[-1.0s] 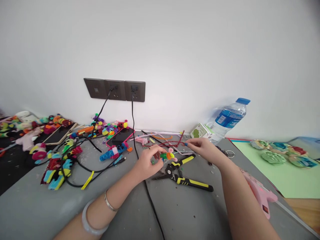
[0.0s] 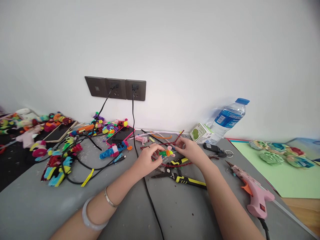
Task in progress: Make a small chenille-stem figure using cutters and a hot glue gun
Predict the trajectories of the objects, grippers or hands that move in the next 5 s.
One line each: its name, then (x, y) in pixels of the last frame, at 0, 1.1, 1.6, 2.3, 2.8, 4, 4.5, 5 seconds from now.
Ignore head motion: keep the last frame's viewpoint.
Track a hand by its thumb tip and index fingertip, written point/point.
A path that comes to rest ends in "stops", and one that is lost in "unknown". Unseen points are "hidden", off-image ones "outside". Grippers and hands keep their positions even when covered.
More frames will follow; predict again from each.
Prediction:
pale pink chenille stem: (158, 135) (200, 142) (218, 148) (210, 167) (199, 165) (187, 147) (174, 184) (170, 200)
small green, orange and yellow chenille figure: (166, 153) (159, 147) (158, 144) (167, 153) (162, 153) (162, 154) (162, 154) hidden
left hand: (160, 158)/(165, 153) (157, 153)/(159, 149) (156, 151)/(157, 147) (162, 155)/(161, 153) (161, 155)/(164, 151) (153, 138)/(157, 144) (161, 148)/(159, 143) (165, 152)/(158, 149)
right hand: (175, 147)/(176, 148) (239, 121)/(224, 140) (276, 130)/(261, 143) (259, 122)/(245, 140) (247, 123)/(237, 139) (225, 123)/(224, 124) (171, 137)/(165, 143) (161, 151)/(152, 151)

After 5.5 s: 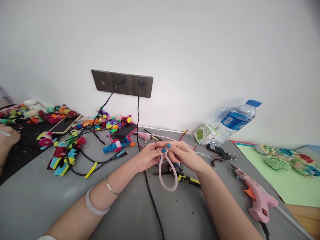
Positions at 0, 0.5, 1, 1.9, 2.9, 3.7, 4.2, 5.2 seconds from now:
yellow and black wire cutters: (181, 175) (181, 175) (181, 175) (181, 175) (181, 175) (181, 175) (182, 174) (192, 164)
pale pink chenille stem: (170, 189) (157, 162) (173, 142) (177, 143) (154, 137) (151, 135) (152, 132) (154, 132)
left hand: (168, 149)/(169, 148) (171, 152)/(167, 160) (165, 143)/(158, 156) (166, 151)/(163, 169) (162, 141)/(160, 141) (154, 135)/(153, 137) (156, 136)/(154, 139) (154, 139)/(154, 139)
right hand: (166, 144)/(156, 149) (167, 140)/(164, 149) (189, 130)/(187, 141) (191, 128)/(190, 140) (165, 146)/(165, 151) (163, 151)/(166, 157) (184, 171)/(192, 175) (190, 172)/(187, 169)

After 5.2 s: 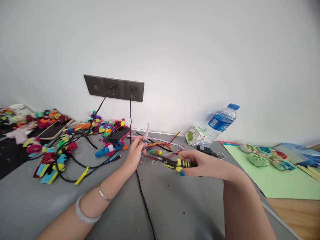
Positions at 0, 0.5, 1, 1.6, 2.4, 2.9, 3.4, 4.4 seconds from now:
yellow and black wire cutters: (176, 163) (172, 154) (169, 156) (170, 153) (171, 149) (165, 148) (179, 135) (174, 146)
pale pink chenille stem: (146, 135) (145, 134) (144, 133) (149, 136) (150, 135) (148, 135) (148, 134) (154, 140)
left hand: (147, 142)/(146, 142) (146, 139)/(145, 142) (144, 139)/(144, 139) (146, 143)/(144, 147) (142, 143)/(145, 145) (140, 140)/(141, 143) (143, 142)/(146, 141) (145, 142)/(147, 147)
right hand: (179, 172)/(177, 170) (174, 162)/(167, 160) (170, 168)/(163, 169) (168, 155)/(167, 167) (166, 150)/(170, 157) (155, 146)/(163, 151) (174, 133)/(172, 139) (171, 149)/(178, 147)

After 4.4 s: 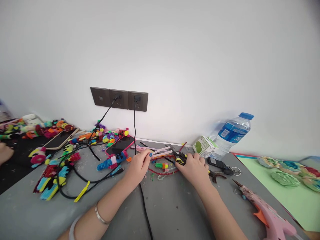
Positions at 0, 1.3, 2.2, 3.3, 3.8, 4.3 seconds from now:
yellow and black wire cutters: (181, 158) (202, 171) stops
pale pink chenille stem: (160, 152) (168, 169) (164, 164) (164, 164) (162, 160) (156, 155)
left hand: (150, 155)/(152, 159) (156, 157)/(159, 155) (168, 169)/(171, 167) (166, 167)/(168, 169) (164, 162)/(165, 166) (164, 163)/(163, 159)
right hand: (178, 162)/(186, 159) (165, 160)/(163, 163) (164, 154)/(166, 157) (163, 156)/(167, 162) (164, 155)/(167, 157) (166, 154)/(168, 155)

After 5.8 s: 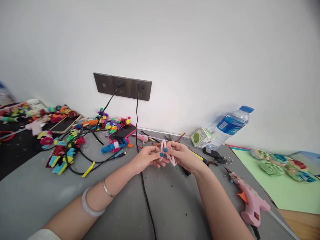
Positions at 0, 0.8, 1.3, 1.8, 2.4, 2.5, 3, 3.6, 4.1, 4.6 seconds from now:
yellow and black wire cutters: (198, 157) (198, 157) (198, 157) (198, 157) (198, 157) (198, 157) (181, 150) (188, 139) (178, 160) (177, 159)
pale pink chenille stem: (163, 145) (166, 149) (166, 155) (165, 158) (161, 143) (161, 143) (160, 142) (157, 140) (156, 139) (158, 142)
pale pink chenille stem piece: (172, 159) (180, 168) (178, 168) (177, 166) (175, 168) (177, 170) (170, 173) stops
left hand: (167, 153)/(162, 157) (167, 157)/(168, 161) (169, 162)/(170, 165) (168, 161)/(163, 164) (164, 149)/(159, 152) (163, 149)/(158, 151) (163, 149)/(157, 151) (160, 146)/(154, 148) (158, 145)/(154, 145) (157, 146)/(156, 149)
right hand: (164, 148)/(166, 151) (167, 154)/(165, 155) (166, 153)/(164, 148) (167, 153)/(170, 154) (169, 156)/(166, 162) (171, 155)/(167, 157) (176, 153)/(183, 146) (192, 132)/(176, 136) (184, 153)/(170, 167) (177, 160)/(163, 156)

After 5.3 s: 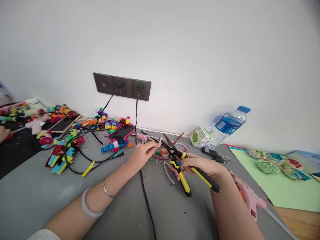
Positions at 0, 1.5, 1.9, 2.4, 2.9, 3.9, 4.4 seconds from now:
yellow and black wire cutters: (179, 160) (189, 147) stops
pale pink chenille stem: (158, 144) (166, 154) (164, 151) (158, 173) (152, 173) stops
pale pink chenille stem piece: (169, 173) (169, 173) (169, 173) (169, 173) (170, 174) (164, 151) (166, 149)
left hand: (156, 148)/(159, 151) (161, 158)/(163, 160) (159, 157)/(162, 159) (155, 163)/(163, 171) (163, 167)/(165, 172) (160, 152)/(163, 153) (159, 150)/(161, 148)
right hand: (178, 166)/(167, 161) (183, 141)/(178, 141) (179, 139)/(178, 140) (181, 136)/(183, 141) stops

